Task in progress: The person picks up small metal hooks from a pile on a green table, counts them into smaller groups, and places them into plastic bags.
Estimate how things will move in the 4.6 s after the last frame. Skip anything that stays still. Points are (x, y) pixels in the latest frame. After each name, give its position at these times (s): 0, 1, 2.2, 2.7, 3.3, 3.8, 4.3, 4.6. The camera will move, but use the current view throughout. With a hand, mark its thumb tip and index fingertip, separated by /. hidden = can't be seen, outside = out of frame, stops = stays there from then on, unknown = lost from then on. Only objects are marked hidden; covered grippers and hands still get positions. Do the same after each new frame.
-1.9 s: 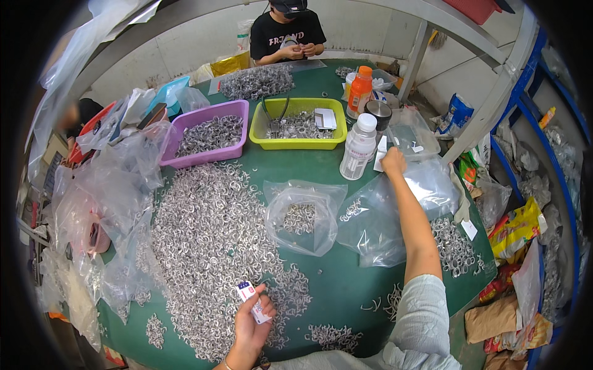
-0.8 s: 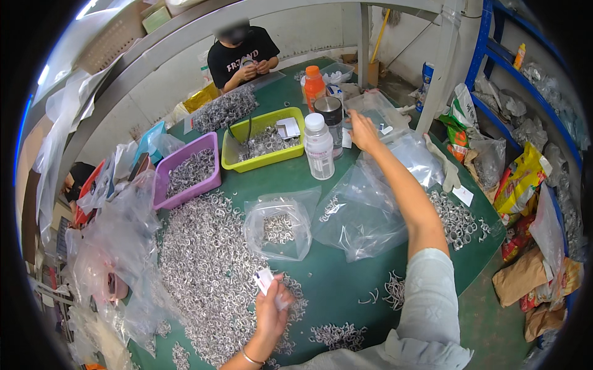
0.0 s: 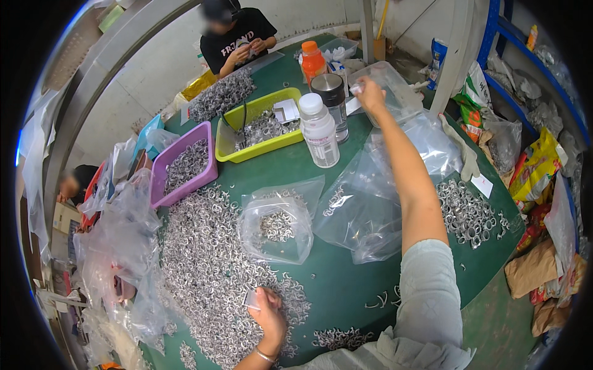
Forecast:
stack of white paper labels: (253, 300) (288, 328) (55, 169) (45, 150) hidden hidden hidden hidden
bundle of white sheets: hidden hidden (40, 139) (47, 127) (47, 113) (38, 126) hidden hidden
left hand: (258, 288)/(268, 299) (309, 336)/(316, 335) (47, 175)/(32, 154) (34, 150)/(35, 137) unknown
right hand: (355, 93)/(357, 84) (287, 340)/(270, 322) (67, 167)/(61, 163) (51, 133)/(47, 135) (75, 100)/(79, 94) (69, 93)/(79, 82) (107, 254)/(90, 241) (277, 340)/(261, 325)

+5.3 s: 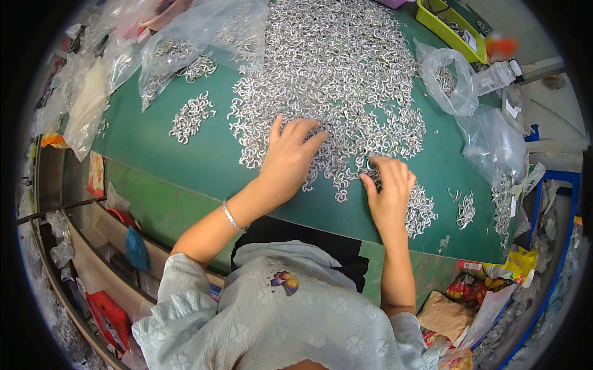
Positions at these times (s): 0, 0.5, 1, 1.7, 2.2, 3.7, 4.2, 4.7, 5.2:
small bunch of curved metal hooks: hidden hidden hidden (336, 171) (329, 181) hidden hidden hidden hidden
left hand: (311, 151)/(324, 136) (318, 142)/(326, 139) (345, 113)/(347, 111) (337, 168)/(353, 163) (331, 166)/(347, 170) (283, 73)/(304, 52) outside/(458, 367) (292, 214)/(310, 204) (312, 146)/(329, 137)
right hand: (366, 176)/(373, 160) (372, 175)/(375, 155) (378, 150)/(383, 129) (377, 169)/(375, 154) (366, 177)/(370, 156) (348, 154)/(344, 145) (355, 151)/(353, 138) (348, 163)/(351, 146) (371, 142)/(367, 134)

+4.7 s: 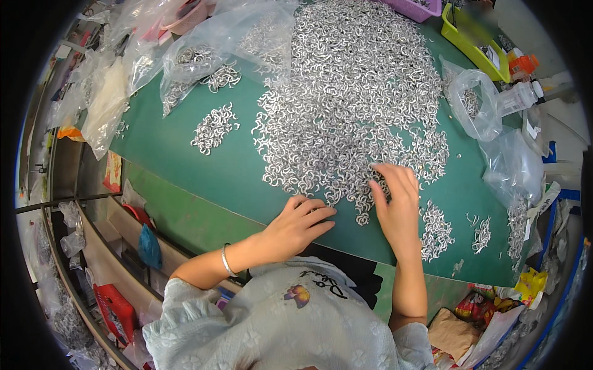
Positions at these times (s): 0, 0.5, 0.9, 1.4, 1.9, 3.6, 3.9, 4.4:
left hand: (313, 232)/(332, 223) (338, 166)/(355, 158) (333, 160)/(346, 158) (344, 158)/(350, 150) (367, 198)/(369, 190) (353, 160)/(360, 149) (360, 166)/(376, 140) (352, 153)/(359, 149)
right hand: (372, 185)/(377, 169) (397, 166)/(393, 157) (404, 181)/(404, 172) (399, 185)/(405, 174) (377, 201)/(385, 193) (383, 155)/(389, 139) (371, 168)/(381, 149) (362, 171)/(376, 147)

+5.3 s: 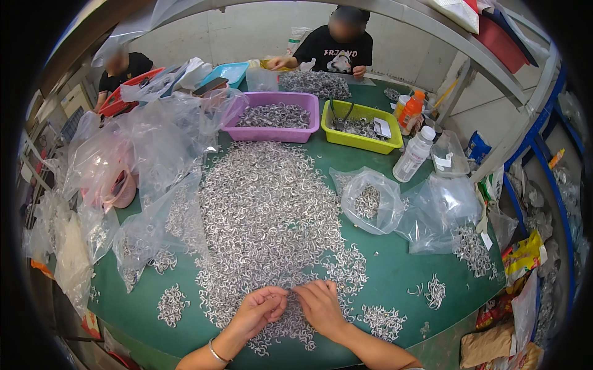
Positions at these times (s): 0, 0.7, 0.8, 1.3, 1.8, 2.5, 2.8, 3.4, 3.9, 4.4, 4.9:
left hand: (279, 298)/(286, 293) (281, 300)/(288, 295) (283, 299)/(290, 295) (273, 291)/(280, 285) (285, 324)/(279, 315) (276, 307)/(271, 305) (273, 299)/(273, 295) (279, 293)/(287, 296) (286, 300)/(288, 303) stops
right hand: (301, 299)/(295, 288) (301, 300)/(297, 287) (303, 300)/(300, 287) (320, 289)/(315, 278) (314, 301)/(309, 288) (332, 284)/(328, 273) (320, 295)/(319, 278) (316, 300)/(311, 287) (316, 303)/(311, 291) (340, 281)/(338, 270) (334, 283)/(333, 270)

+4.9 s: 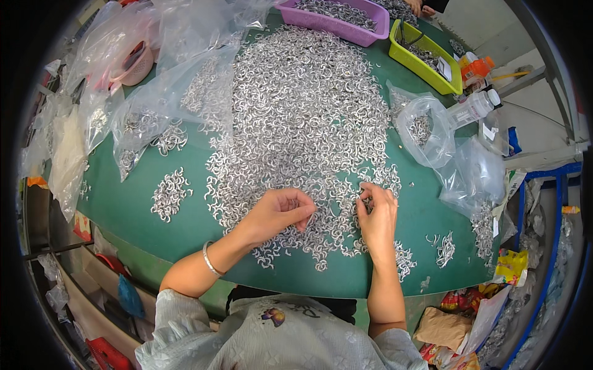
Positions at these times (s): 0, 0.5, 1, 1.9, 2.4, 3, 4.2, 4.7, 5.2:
long curved metal hook: hidden hidden hidden (308, 204) (441, 229) hidden hidden hidden hidden
left hand: (311, 210)/(313, 212) (311, 208)/(314, 209) (312, 207)/(315, 209) (306, 208)/(311, 201) (278, 235)/(283, 228) (181, 210)/(186, 196) (169, 180)/(168, 157) (172, 176)/(170, 155) (174, 175)/(172, 154)
right hand: (360, 201)/(364, 186) (335, 213)/(334, 197) (330, 209)/(329, 197) (319, 213)/(309, 199) (434, 240)/(444, 227) (432, 244)/(437, 237) (342, 272)/(341, 269) stops

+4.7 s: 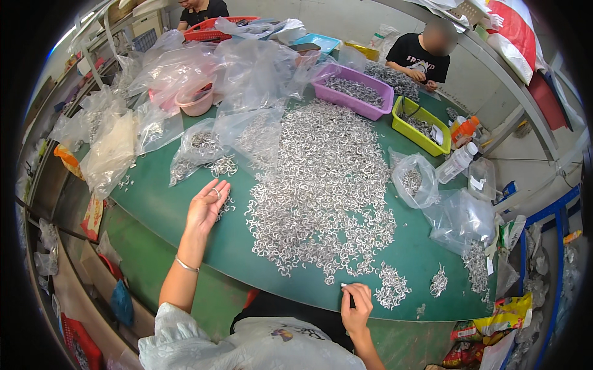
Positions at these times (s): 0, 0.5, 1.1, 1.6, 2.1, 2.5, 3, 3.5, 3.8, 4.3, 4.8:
large curved metal hook: (215, 193) (217, 192) (219, 191) (221, 191) (222, 190) (221, 194) (213, 171) (222, 163) (224, 161) hidden hidden
left hand: (217, 195)/(217, 179) (220, 194)/(220, 179) (221, 189)/(222, 180) (222, 188)/(223, 179) (223, 187)/(224, 178) (224, 192)/(225, 179) (214, 177)/(209, 162) (218, 174)/(221, 165) (222, 165)/(222, 163) (220, 146)/(220, 144) (295, 267)/(303, 247)
right hand: (345, 291)/(345, 288) (345, 292)/(345, 287) (346, 292)/(346, 287) (346, 291)/(346, 287) (346, 291)/(346, 287) (349, 291)/(347, 287) (351, 290)/(349, 286) (351, 290)/(349, 285) (351, 290)/(348, 285) (349, 291)/(347, 286) (323, 286)/(328, 268)

